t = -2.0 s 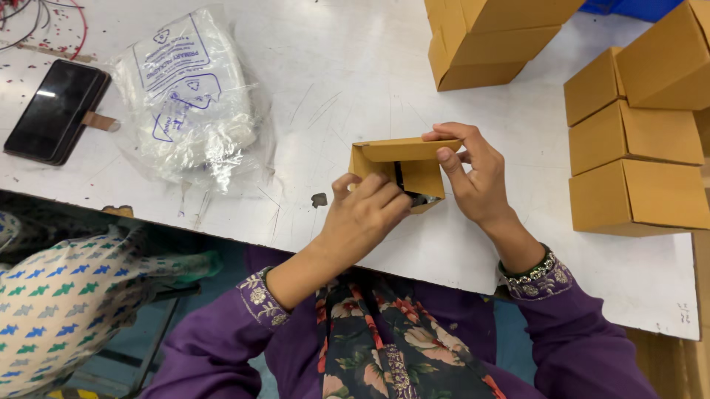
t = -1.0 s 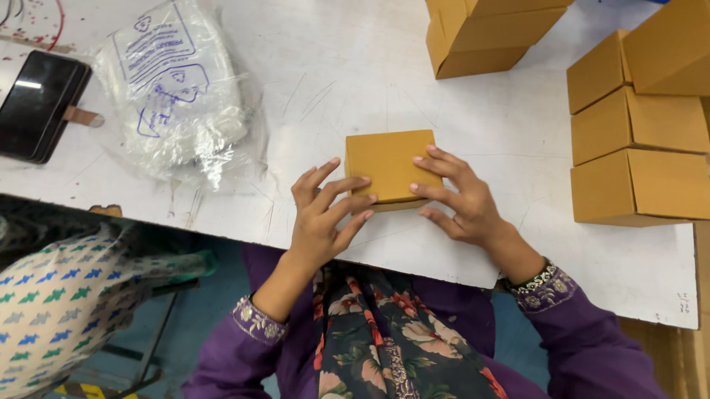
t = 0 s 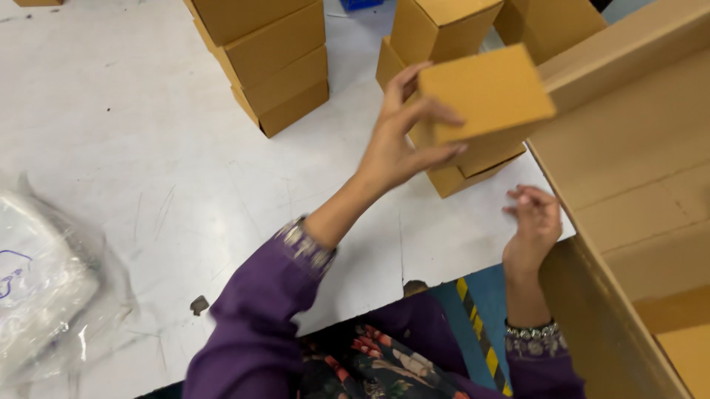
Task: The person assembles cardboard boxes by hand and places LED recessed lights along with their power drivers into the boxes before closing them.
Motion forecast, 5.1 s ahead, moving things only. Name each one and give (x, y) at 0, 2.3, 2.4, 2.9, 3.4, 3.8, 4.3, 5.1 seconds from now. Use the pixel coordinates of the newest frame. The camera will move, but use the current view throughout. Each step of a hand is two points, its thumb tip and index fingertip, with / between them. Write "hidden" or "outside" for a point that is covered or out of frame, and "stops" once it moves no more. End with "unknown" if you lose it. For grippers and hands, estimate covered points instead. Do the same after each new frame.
small brown cardboard box: (483, 102) (375, 95) stops
small brown cardboard box: hidden (445, 183) (315, 198) (272, 210) (253, 208) (234, 264) (230, 301) (232, 258)
left hand: (457, 152)/(450, 122) (122, 365)/(124, 354) (137, 367)/(137, 355) (196, 318)/(188, 299) (259, 249)/(209, 201) (219, 286)/(156, 260) (199, 321)/(170, 284) (172, 296)/(163, 275)
right hand: (523, 197)/(527, 193) (399, 251)/(403, 160) (344, 259)/(322, 173) (310, 197)/(309, 140) (288, 228)/(300, 176) (268, 295)/(178, 246) (265, 335)/(182, 271) (283, 314)/(265, 207)

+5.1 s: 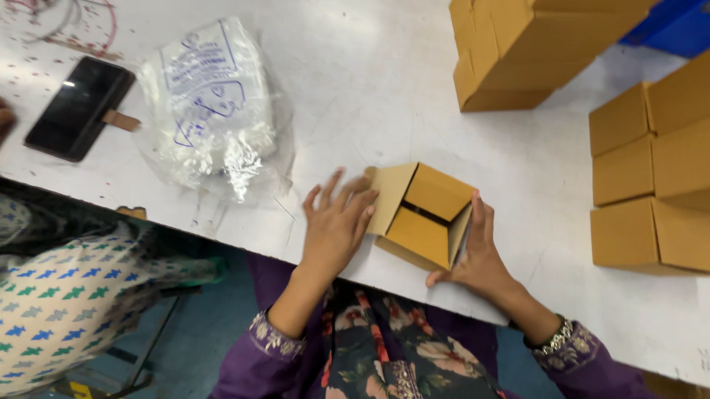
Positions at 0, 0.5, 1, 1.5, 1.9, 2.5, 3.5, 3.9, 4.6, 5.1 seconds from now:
small brown cardboard box: (422, 216) (425, 221) (418, 219) (398, 220) (392, 222) (413, 203) (404, 201) stops
printed pack of plastic bags: (213, 105) (213, 105) (213, 105) (213, 105) (213, 105) (213, 105) (231, 107) stops
clear plastic bag: hidden hidden hidden hidden hidden hidden (246, 174) (298, 207) (311, 191) (313, 200)
left hand: (372, 214)/(374, 194) (427, 287)/(432, 233) (388, 255)/(389, 240) (417, 263)/(374, 221) (414, 263)/(373, 221) (401, 245)/(372, 193) (224, 159)/(222, 151) (243, 205)/(263, 173) (282, 202)/(267, 186) (288, 207)/(303, 195)
right hand: (425, 286)/(475, 197) (449, 229)/(454, 188) (440, 226)/(462, 184) (444, 196)/(456, 196) (433, 201)/(431, 185) (491, 184)/(480, 165) (336, 283)/(323, 257) (336, 183)/(334, 185) (343, 182)/(364, 148) (341, 196)/(343, 156)

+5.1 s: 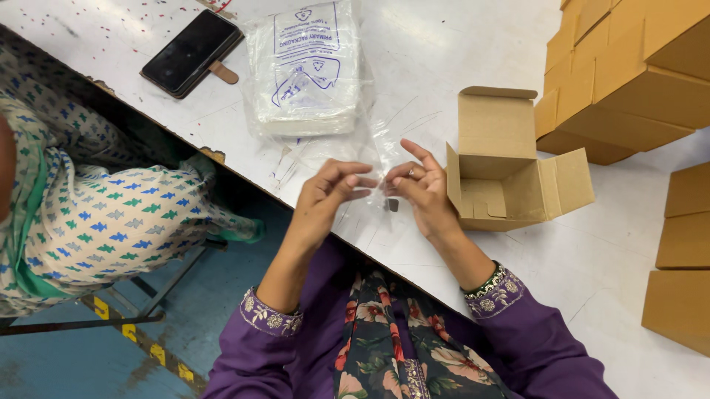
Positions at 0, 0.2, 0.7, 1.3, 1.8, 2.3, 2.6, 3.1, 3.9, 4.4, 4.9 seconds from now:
clear plastic bag: (372, 177) (370, 151) (346, 199) (351, 219) (394, 205) (389, 200) (385, 202) (403, 193) hidden hidden (396, 174)
left hand: (354, 176)/(367, 169) (318, 165)/(326, 166) (344, 193)/(347, 188) (324, 179)/(337, 197) (374, 175)/(380, 152) (380, 177)/(374, 189) (353, 169)/(350, 182) (367, 171)/(358, 180) (26, 12)/(28, 28) (18, 8)/(19, 24) (238, 89)/(236, 103)
right hand: (398, 179)/(404, 143) (411, 165)/(442, 129) (353, 187)/(349, 166) (311, 176)/(332, 176) (399, 142)/(415, 156) (379, 202)/(396, 185) (419, 180)/(436, 182) (392, 29)/(393, 5) outside outside outside

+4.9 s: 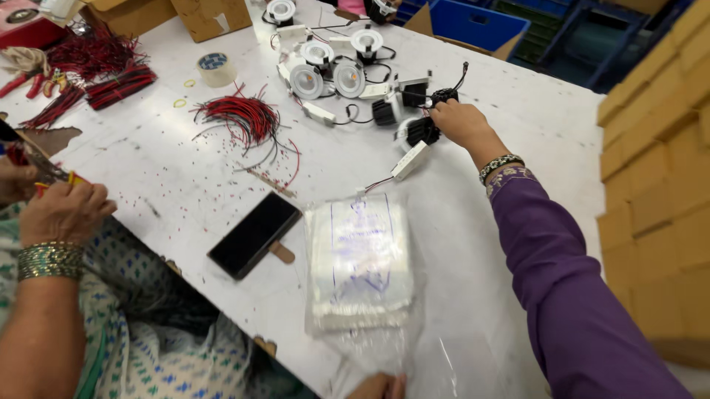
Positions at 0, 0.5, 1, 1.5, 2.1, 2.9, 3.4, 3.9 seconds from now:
clear plastic bag: (455, 368) outside outside outside outside outside outside outside
black and white LED light with driver: (418, 132) (541, 272) (541, 272) (541, 272) (504, 248) (612, 162) outside outside
black and white LED light with driver: (446, 102) (511, 238) (589, 379) stops
black and white LED light with driver: (414, 94) (535, 205) stops
left hand: (286, 266)/(282, 279) (405, 362)/(395, 368) (400, 372)/(394, 378) outside outside outside (423, 344)/(429, 329) (452, 388)/(448, 372)
right hand: (445, 124)/(440, 120) (531, 224)/(528, 218) outside outside (503, 260)/(513, 255) (605, 185)/(579, 159) outside/(475, 380) outside/(467, 389)

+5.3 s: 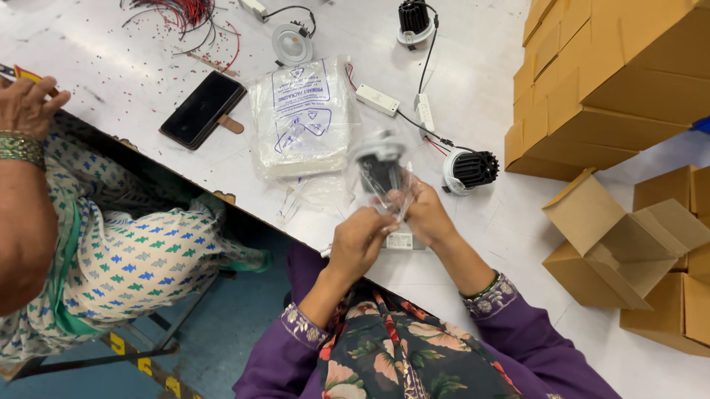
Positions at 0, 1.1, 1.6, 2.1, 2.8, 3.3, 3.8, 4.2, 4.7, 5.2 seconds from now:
clear plastic bag: (383, 180) (506, 209) stops
clear plastic bag: hidden hidden (343, 203) (376, 204) (393, 248) (389, 227) (384, 222) (386, 245) (382, 223) (379, 243)
black and white LED light with driver: (380, 166) (505, 216) stops
left hand: (392, 227)/(393, 221) (321, 173)/(317, 153) (330, 194)/(328, 187) (339, 226)/(337, 219) (372, 193)/(389, 203) (357, 192)/(366, 212) (381, 205)/(382, 192) (386, 205)/(375, 215) (354, 198)/(367, 182) (392, 210)/(397, 211)
right hand: (395, 193)/(387, 169) (466, 197)/(470, 192) (397, 241)/(385, 235) (413, 200)/(403, 187) (377, 211)/(383, 211) (393, 179)/(398, 183) (403, 180)/(418, 165) (381, 228)/(390, 215) (417, 206)/(428, 204) (403, 228)/(431, 178)

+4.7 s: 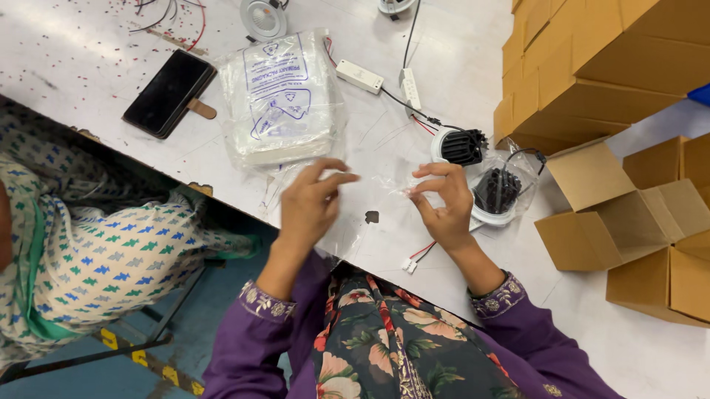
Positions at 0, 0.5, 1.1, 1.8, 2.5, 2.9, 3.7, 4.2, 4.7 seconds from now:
printed pack of plastic bags: (280, 100) (280, 100) (280, 100) (280, 100) (326, 30) outside outside hidden hidden
clear plastic bag: (372, 211) (369, 231) (367, 221) (337, 240) (312, 234) (320, 223) (344, 209) (353, 209) (348, 215)
black and white LED light with driver: (459, 147) (459, 147) (459, 147) (459, 147) (459, 147) (457, 143) (452, 135) (395, 174) (391, 179)
left hand: (340, 186)/(353, 169) (381, 197)/(386, 197) (366, 211)/(360, 215) (309, 213)/(300, 237) (273, 221)/(268, 244) (282, 206)/(276, 229) (317, 185)/(312, 195) (361, 159)/(358, 159) (352, 153)/(345, 160)
right hand: (407, 191)/(419, 189) (394, 214)/(421, 162) (393, 222)/(408, 161) (385, 168)/(392, 149) (323, 84)/(305, 70) outside (453, 145)/(454, 118) (420, 186)/(413, 150) (390, 204)/(401, 162)

